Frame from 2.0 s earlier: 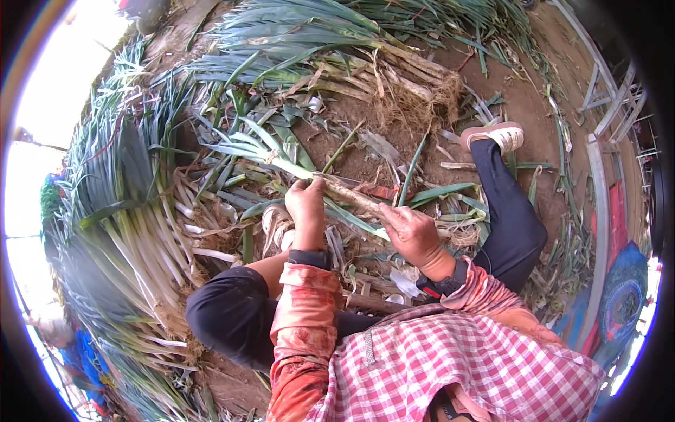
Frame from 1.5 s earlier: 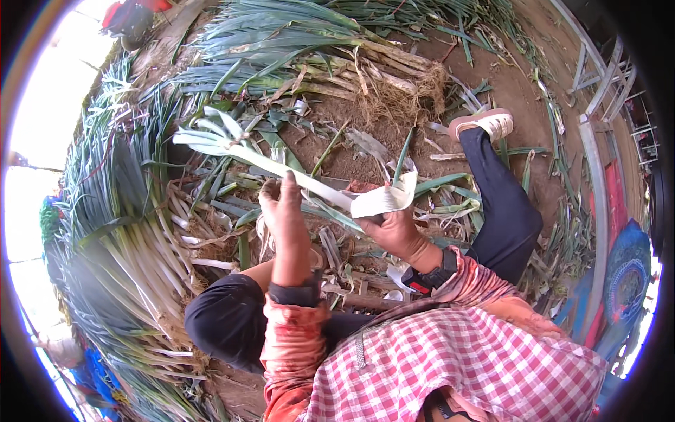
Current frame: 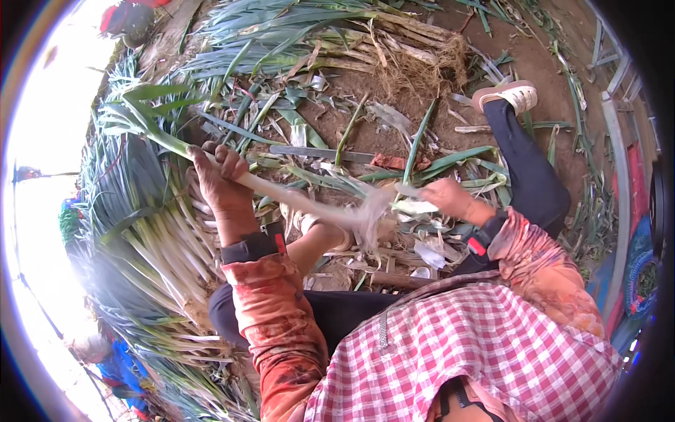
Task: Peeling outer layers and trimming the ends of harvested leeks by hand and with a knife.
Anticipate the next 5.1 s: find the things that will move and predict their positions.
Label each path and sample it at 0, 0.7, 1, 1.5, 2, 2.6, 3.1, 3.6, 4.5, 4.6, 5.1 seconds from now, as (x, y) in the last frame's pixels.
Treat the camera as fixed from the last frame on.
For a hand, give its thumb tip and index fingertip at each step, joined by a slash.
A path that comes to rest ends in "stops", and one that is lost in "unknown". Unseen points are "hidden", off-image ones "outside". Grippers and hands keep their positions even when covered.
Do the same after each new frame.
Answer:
slender leek: (243, 179) (253, 175) (236, 170) (361, 52) (169, 186) (143, 267) hidden hidden hidden hidden hidden
thick leek: hidden hidden hidden hidden hidden hidden (344, 17) (367, 19) (310, 112) (312, 151) (329, 161)
left hand: (184, 155)/(205, 150) (214, 147)/(230, 150) (200, 125)/(216, 131) (350, 92)/(326, 79) (181, 200)/(168, 200) (152, 276)/(149, 270) (109, 248)/(124, 197) (218, 206)/(242, 205) (287, 151)/(298, 160) (285, 151)/(296, 157) (322, 166)/(332, 165)
right hand: (412, 198)/(413, 202) (387, 240)/(398, 248) (492, 187)/(495, 183) outside/(434, 9) (471, 109)/(471, 120) (584, 108)/(584, 115) (485, 94)/(482, 78) (429, 70)/(428, 54) (398, 215)/(400, 199) (421, 234)/(422, 211) (420, 244)/(416, 232)

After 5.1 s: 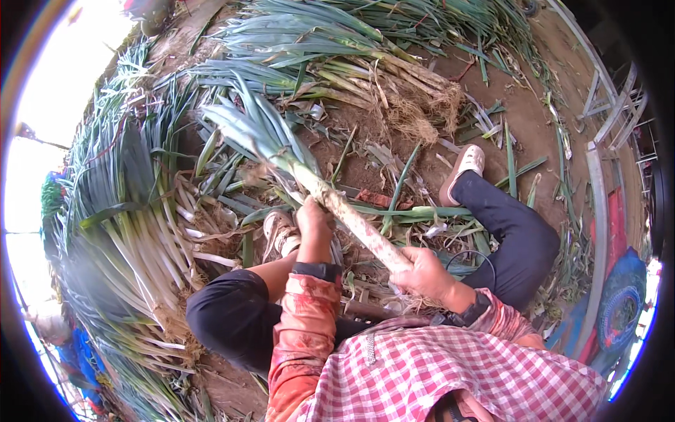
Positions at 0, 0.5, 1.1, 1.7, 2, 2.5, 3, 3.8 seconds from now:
thick leek: (320, 190) (327, 172) (331, 161) (320, 186) (311, 195) (299, 191) (327, 164) (311, 195)
left hand: (308, 193)/(319, 193) (333, 207)/(338, 214) (326, 186)/(336, 186) (273, 168)/(290, 158) (267, 169)/(277, 168) (285, 189)/(288, 180) (411, 265)/(411, 264) (310, 194)/(309, 198)
right hand: (396, 279)/(394, 266) (426, 251)/(399, 248) (435, 251)/(406, 254) (442, 266)/(411, 272) (412, 279)/(395, 266) (397, 289)/(387, 274) (401, 256)/(388, 244) (400, 264)/(403, 248)

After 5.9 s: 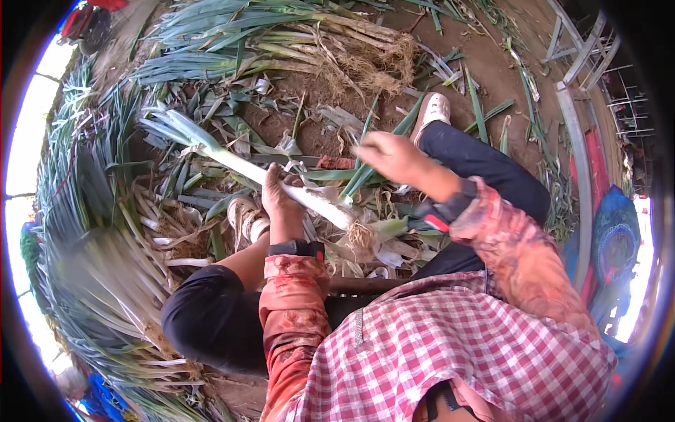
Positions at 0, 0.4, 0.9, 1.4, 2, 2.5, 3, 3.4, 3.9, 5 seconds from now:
thick leek: (258, 175) (257, 182) (246, 181) (244, 174) (252, 139) (292, 114) (306, 137) (300, 124) (245, 150) (211, 244)
left hand: (274, 166)/(277, 171) (270, 173)/(274, 178) (247, 170)/(252, 177) (242, 156)/(247, 160) (300, 160)/(295, 162) (323, 184)/(333, 171) (319, 194)/(328, 204) (341, 254)/(317, 235) (251, 372)/(225, 353) (284, 372)/(254, 352)
right hand: (357, 156)/(363, 149) (314, 207)/(324, 204) (422, 249)/(429, 250) (340, 235)/(339, 233) (396, 134)/(389, 115) (378, 92)/(374, 103) (293, 142)/(294, 142) (285, 60)/(281, 66) (291, 19)/(300, 27) outside/(439, 14)

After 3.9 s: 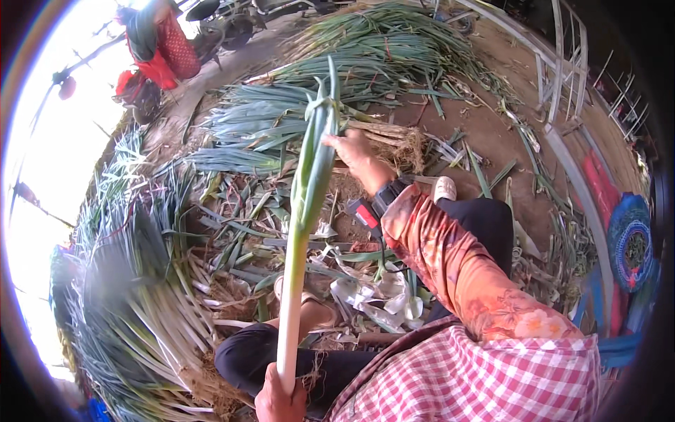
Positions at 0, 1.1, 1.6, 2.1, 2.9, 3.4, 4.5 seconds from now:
thick leek: (298, 232) (273, 290) (117, 332) (147, 321) (155, 322) (145, 318) hidden
long knife with reddish handle: (332, 246) (332, 246) (332, 246) (332, 246) (332, 246) (332, 246) (320, 254)
left hand: (281, 408)/(260, 390) (313, 407)/(288, 389) (159, 367)/(146, 364) (188, 358)/(167, 357) (207, 359)/(188, 361) (181, 350)/(161, 353) (239, 359)/(220, 340)
right hand: (325, 137)/(332, 141) (416, 97)/(430, 114) (387, 190)/(398, 197) (406, 223)/(415, 227) (415, 244)/(421, 245) (417, 256)/(425, 252) (368, 263)/(371, 253)

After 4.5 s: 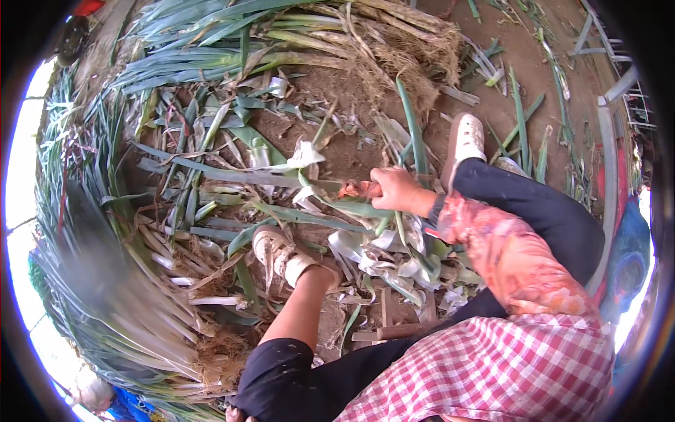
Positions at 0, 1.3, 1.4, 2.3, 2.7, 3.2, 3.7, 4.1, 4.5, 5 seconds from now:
thick leek: (258, 63) (258, 63) (258, 63) (325, 88) (336, 107) (244, 190) (153, 216) (207, 140) (329, 151) (386, 171)
long knife with reddish handle: (308, 185) (162, 134) stops
thin yellowish-stemmed leek: hidden (301, 41) (301, 41) (330, 69) (358, 97) (422, 142) stops
thin brownish-stemmed leek: hidden hidden hidden hidden (349, 138) (338, 114) stops
left hand: (258, 417)/(225, 397) (305, 254)/(288, 236) (299, 252)/(282, 235) (279, 246)/(263, 230) (282, 372)/(262, 355) (226, 191)/(229, 165) (84, 256)/(86, 239) (282, 106)/(257, 79) (492, 186)/(476, 163) (305, 166)/(313, 161)
right hand: (377, 200)/(381, 185) (377, 157)/(370, 144) (367, 106)/(361, 88) (366, 133)/(368, 124) (399, 163)/(408, 149) (387, 251)/(393, 232) (451, 222)/(450, 219) (383, 283)/(375, 254) (402, 250)/(396, 231) (452, 273)/(455, 255)

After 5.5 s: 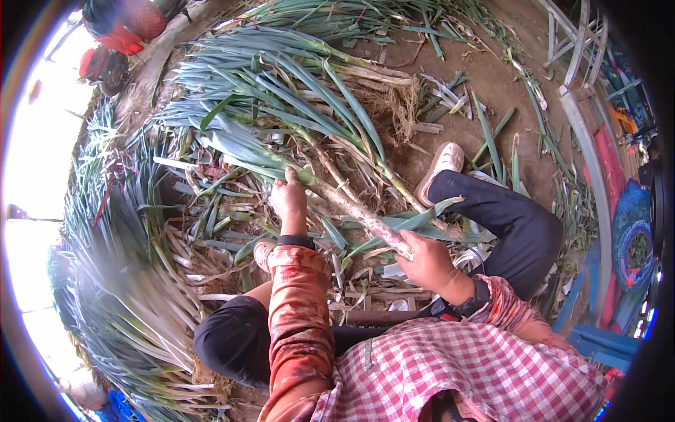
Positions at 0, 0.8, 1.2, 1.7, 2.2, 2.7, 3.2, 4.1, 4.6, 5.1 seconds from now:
thick leek: (316, 186) (317, 176) (303, 189) (291, 212) (303, 164) (291, 185) (219, 178) (145, 190) (142, 189) (137, 187)
left hand: (290, 169)/(291, 182) (449, 254)/(448, 255) (259, 160)/(235, 153) (116, 228)/(114, 228) (211, 154)/(197, 152) (134, 213)/(134, 212) (246, 168)/(240, 172) (158, 181)/(153, 178) (170, 178)/(151, 170) (147, 195)/(144, 145)
right hand: (403, 258)/(404, 236) (395, 237)/(394, 207) (432, 259)/(420, 241) (455, 260)/(439, 244) (458, 243)/(438, 227) (432, 253)/(413, 235) (319, 248)/(312, 223) (309, 217)/(313, 188) (254, 222)/(261, 228) (259, 204)/(264, 218)

